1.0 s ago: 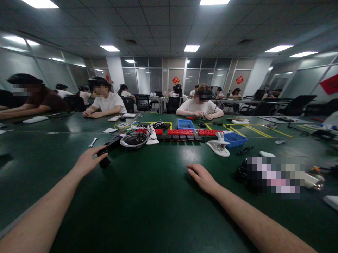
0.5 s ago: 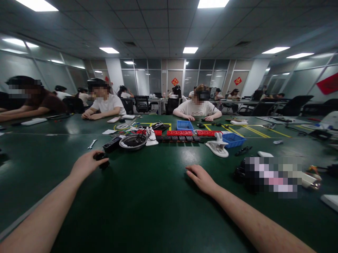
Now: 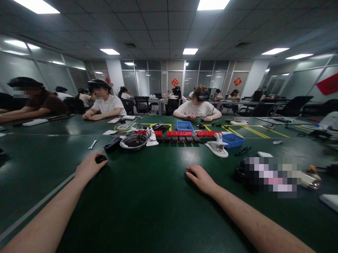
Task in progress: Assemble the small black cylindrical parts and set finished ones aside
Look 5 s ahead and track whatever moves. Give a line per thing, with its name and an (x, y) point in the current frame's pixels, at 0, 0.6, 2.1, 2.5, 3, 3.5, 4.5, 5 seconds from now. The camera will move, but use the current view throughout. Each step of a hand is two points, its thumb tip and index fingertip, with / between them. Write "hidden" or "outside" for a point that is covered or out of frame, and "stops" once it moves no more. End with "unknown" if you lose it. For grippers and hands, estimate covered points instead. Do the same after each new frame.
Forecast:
black cylindrical part: hidden (247, 165) (176, 172) (177, 172) (178, 173) (180, 176) (180, 175) (179, 173)
left hand: (107, 160)/(101, 156) (188, 192)/(189, 174) (175, 180)/(176, 169) (181, 178)/(177, 169) (181, 180)/(180, 169) (181, 184)/(185, 172) (181, 183)/(183, 171) (181, 179)/(178, 170)
right hand: (187, 173)/(185, 170) (235, 137)/(236, 136) (178, 184)/(174, 175) (178, 183)/(181, 174) (178, 183)/(178, 175) (187, 186)/(181, 179) (186, 186)/(180, 178) (178, 183)/(182, 175)

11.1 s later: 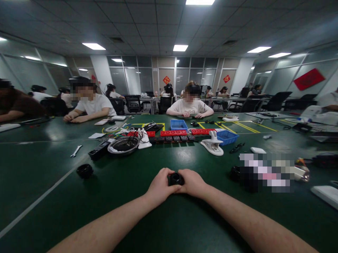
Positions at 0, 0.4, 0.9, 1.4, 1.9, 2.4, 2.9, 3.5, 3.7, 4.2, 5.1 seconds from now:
right hand: (174, 191)/(179, 180) (182, 192)/(175, 183) (183, 193)/(178, 184) (172, 191)/(179, 179) (183, 191)/(176, 183) (173, 189)/(179, 179) (182, 191)/(177, 184) (176, 195)/(179, 181) (174, 195)/(178, 179) (183, 191)/(178, 184) (179, 193)/(175, 181)

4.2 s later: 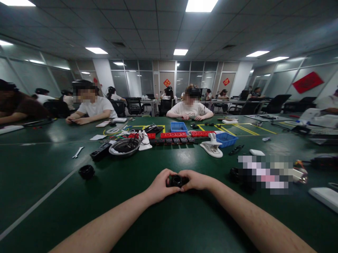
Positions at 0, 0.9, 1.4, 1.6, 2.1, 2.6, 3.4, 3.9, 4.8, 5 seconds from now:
right hand: (182, 192)/(178, 185) (179, 194)/(174, 182) (180, 192)/(177, 183) (179, 194)/(178, 182) (178, 198)/(175, 180) (182, 190)/(176, 183) (173, 196)/(175, 178) (181, 192)/(176, 184) stops

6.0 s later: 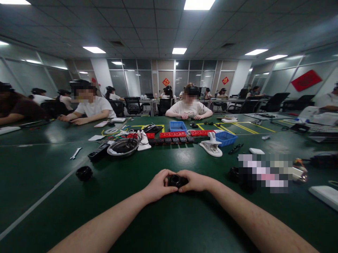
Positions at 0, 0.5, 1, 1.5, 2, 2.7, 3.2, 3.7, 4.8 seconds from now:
right hand: (181, 192)/(175, 184) (181, 192)/(177, 184) (174, 197)/(175, 180) (182, 192)/(174, 183) (177, 193)/(178, 182) (180, 190)/(174, 180) (178, 189)/(176, 181) (174, 197)/(172, 178) (171, 194)/(177, 180)

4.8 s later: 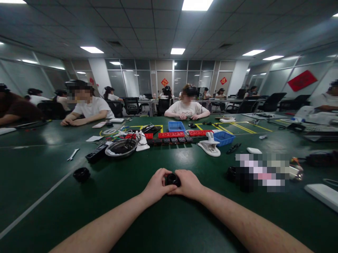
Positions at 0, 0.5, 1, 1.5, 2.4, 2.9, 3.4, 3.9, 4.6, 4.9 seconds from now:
right hand: (169, 194)/(175, 180) (180, 195)/(174, 187) (175, 197)/(176, 183) (177, 198)/(173, 184) (170, 194)/(175, 180) (178, 194)/(174, 186) (171, 194)/(176, 181) (178, 195)/(173, 185) (173, 194)/(176, 182) (175, 199)/(173, 182)

